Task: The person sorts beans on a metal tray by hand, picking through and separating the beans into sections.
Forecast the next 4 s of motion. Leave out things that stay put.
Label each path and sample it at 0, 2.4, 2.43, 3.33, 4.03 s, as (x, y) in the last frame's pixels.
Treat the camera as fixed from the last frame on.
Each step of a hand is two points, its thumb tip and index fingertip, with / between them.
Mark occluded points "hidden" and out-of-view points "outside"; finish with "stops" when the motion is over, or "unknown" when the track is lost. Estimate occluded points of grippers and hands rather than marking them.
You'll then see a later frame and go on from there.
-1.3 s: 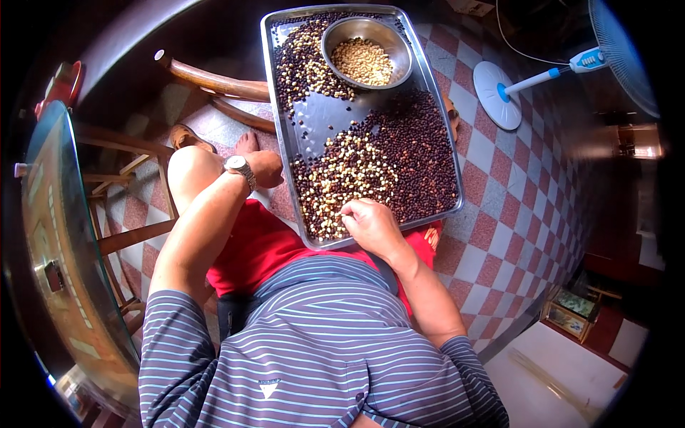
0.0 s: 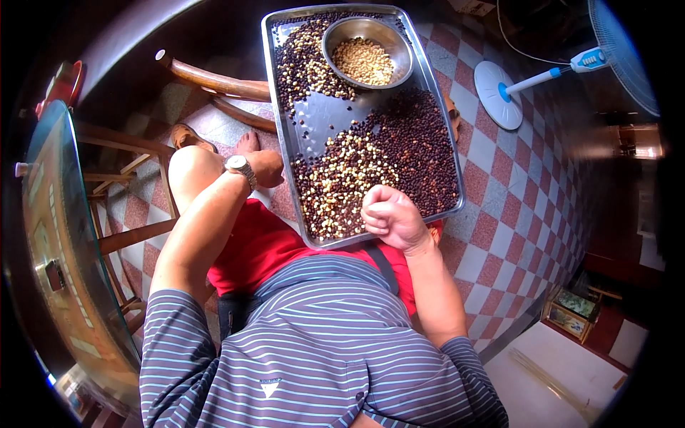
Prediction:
right hand: (375, 209)/(372, 207) (326, 226)/(329, 221) (326, 225)/(329, 222) (329, 225)/(333, 221) (341, 216)/(340, 213)

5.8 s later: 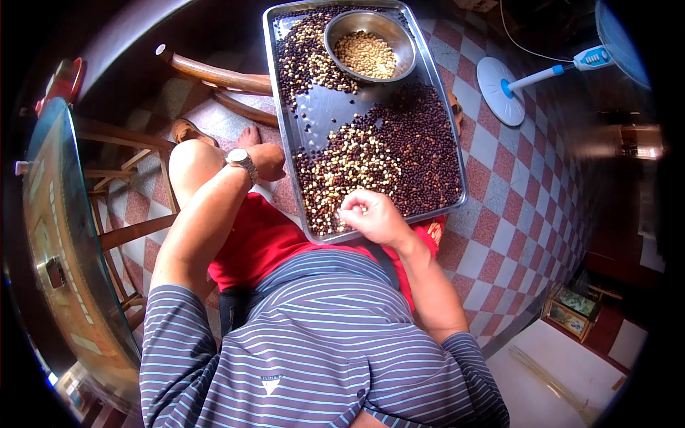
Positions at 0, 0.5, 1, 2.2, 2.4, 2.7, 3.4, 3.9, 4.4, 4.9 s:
left hand: (277, 177)/(281, 157) (278, 178)/(282, 158) (278, 179)/(283, 159) (280, 182)/(284, 161) (282, 182)/(287, 161) (281, 183)/(285, 162) (288, 179)/(292, 155) (286, 166)/(291, 156) (291, 170)/(289, 149) (292, 174)/(285, 145)
right hand: (345, 214)/(345, 216) (332, 220)/(334, 217) (329, 220)/(332, 220) (330, 221)/(332, 217) (333, 222)/(333, 219) (333, 221)/(334, 220) (362, 183)/(356, 192) (459, 6)/(425, 30) (405, 53)/(394, 47) (367, 194)/(365, 187)

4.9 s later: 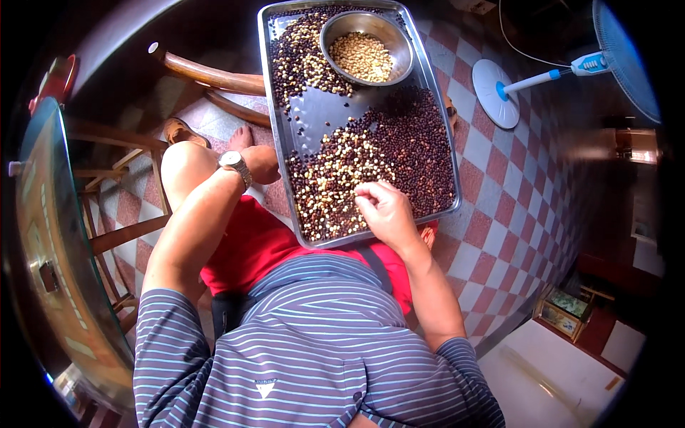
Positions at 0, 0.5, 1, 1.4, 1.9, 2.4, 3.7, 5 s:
left hand: (284, 177)/(277, 147) (272, 174)/(273, 150) (271, 173)/(272, 152) (271, 171)/(272, 152) (270, 170)/(272, 154) (268, 168)/(270, 155) (270, 172)/(274, 162) (249, 164)/(230, 138)
right hand: (360, 198)/(358, 191) (343, 214)/(345, 211) (341, 226)/(338, 219) (323, 239)/(318, 233) (368, 212)/(364, 205) (365, 204)/(363, 198) (376, 203)/(372, 194) (390, 202)/(388, 198)

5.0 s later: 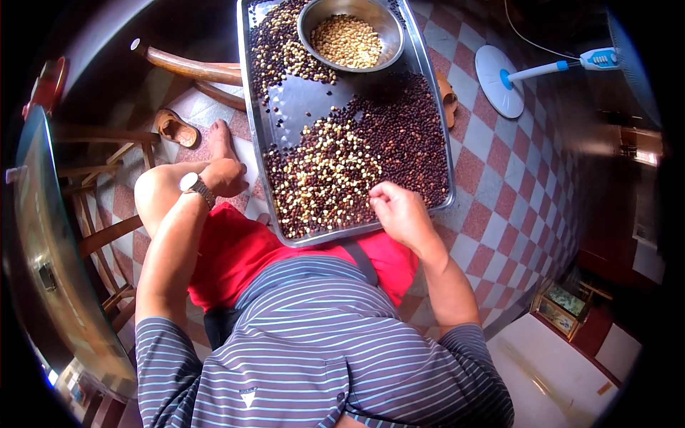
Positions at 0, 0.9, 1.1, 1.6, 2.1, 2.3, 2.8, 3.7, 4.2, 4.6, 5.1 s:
left hand: (240, 152)/(221, 127) (260, 165)/(235, 126) (263, 151)/(234, 120) (263, 153)/(235, 121) (256, 157)/(227, 126) (257, 157)/(228, 127) (257, 158)/(231, 126) (256, 156)/(231, 128) (261, 169)/(235, 133) stops
right hand: (378, 196)/(378, 192) (376, 205)/(379, 201) (377, 201)/(381, 200) (359, 201)/(353, 193) (366, 208)/(363, 205) (369, 205)/(369, 203) (356, 208)/(358, 203) (354, 215)/(357, 210) (363, 208)/(358, 208) (352, 214)/(351, 211) (366, 215)/(361, 210)

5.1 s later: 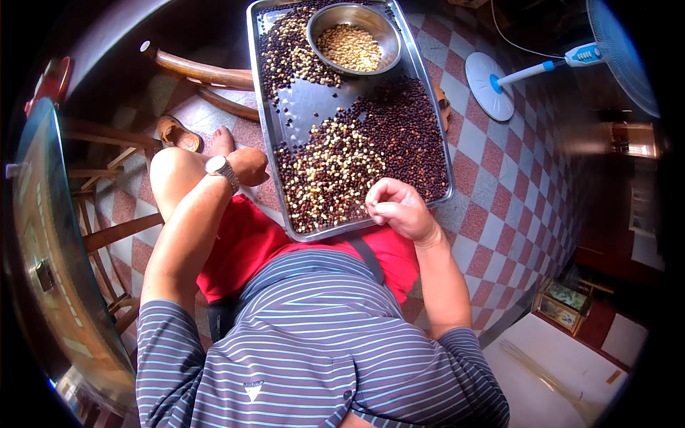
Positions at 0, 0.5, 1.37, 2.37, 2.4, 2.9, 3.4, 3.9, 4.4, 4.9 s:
right hand: (372, 206)/(367, 202) (371, 207)/(367, 203) (367, 199)/(366, 202) (361, 208)/(363, 204) (360, 208)/(363, 205) (391, 195)/(384, 195) (359, 203)/(360, 201) (357, 204)/(360, 201) (361, 206)/(365, 203) (389, 194)/(385, 190)

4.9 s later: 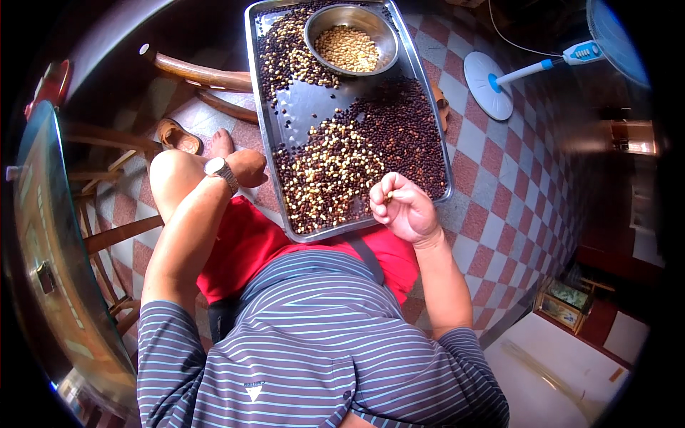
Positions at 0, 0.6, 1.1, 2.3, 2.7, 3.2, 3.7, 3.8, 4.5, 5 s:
small handful of pale beans: (389, 198) (385, 197) (382, 196) (380, 193) (355, 200) (388, 198) (383, 190) (385, 193) hidden hidden
left hand: (266, 175)/(238, 138) (269, 179)/(241, 138) (268, 180)/(241, 139) (267, 181)/(245, 142) (266, 181)/(245, 144) (266, 182)/(247, 146) (266, 182)/(248, 147) stops
right hand: (389, 194)/(385, 190) (357, 195)/(360, 192) (375, 185)/(372, 185) (363, 196)/(360, 194) (348, 202)/(349, 198) (372, 185)/(369, 187) (385, 178)/(378, 180) (381, 178)/(374, 180) (358, 202)/(361, 198) (366, 198)/(366, 205)

